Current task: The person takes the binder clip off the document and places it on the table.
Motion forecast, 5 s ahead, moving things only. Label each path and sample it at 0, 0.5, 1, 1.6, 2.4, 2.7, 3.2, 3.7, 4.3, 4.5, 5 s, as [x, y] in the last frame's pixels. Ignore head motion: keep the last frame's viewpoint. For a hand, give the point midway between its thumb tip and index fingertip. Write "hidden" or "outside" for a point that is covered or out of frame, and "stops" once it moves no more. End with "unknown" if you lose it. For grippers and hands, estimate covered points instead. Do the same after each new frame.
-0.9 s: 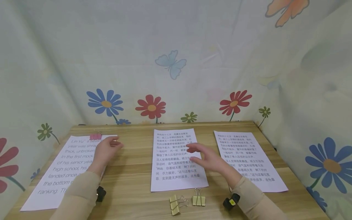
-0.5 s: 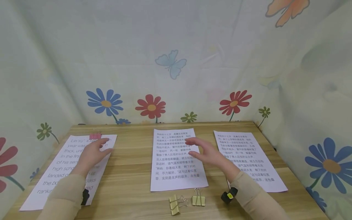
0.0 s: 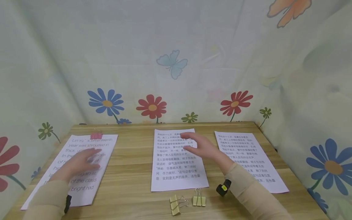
white document with English text: [75, 167] [81, 167] [100, 167] [113, 166] [120, 164] stops
pink binder clip: [96, 136] [99, 136] [113, 136] [122, 136] [129, 135] stops
left hand: [100, 157] [103, 164] [120, 164] [131, 163] [137, 158] [128, 142] [114, 134] [109, 138] [106, 141] [106, 141] [103, 139]
right hand: [178, 141] [175, 136] [167, 133] [160, 130] [154, 131] [152, 131] [151, 132] [151, 132] [150, 133] [149, 132] [145, 133]

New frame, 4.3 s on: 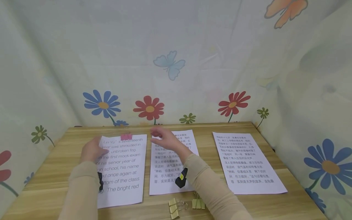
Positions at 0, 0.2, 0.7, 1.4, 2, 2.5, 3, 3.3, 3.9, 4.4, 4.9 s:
white document with English text: [118, 167] [118, 167] [117, 167] [117, 162] [121, 159] [124, 160] [125, 159] [126, 159] [118, 158] [115, 158] [114, 159]
pink binder clip: [127, 136] [127, 136] [126, 136] [129, 128] [135, 123] [140, 124] [141, 123] [143, 121] [162, 122] [185, 142] [201, 159]
left hand: [103, 144] [103, 144] [99, 141] [98, 133] [102, 127] [106, 125] [108, 125] [108, 125] [97, 125] [93, 128] [94, 130]
right hand: [147, 134] [146, 134] [143, 135] [140, 129] [140, 118] [140, 115] [139, 116] [142, 113] [161, 114] [181, 133] [196, 149]

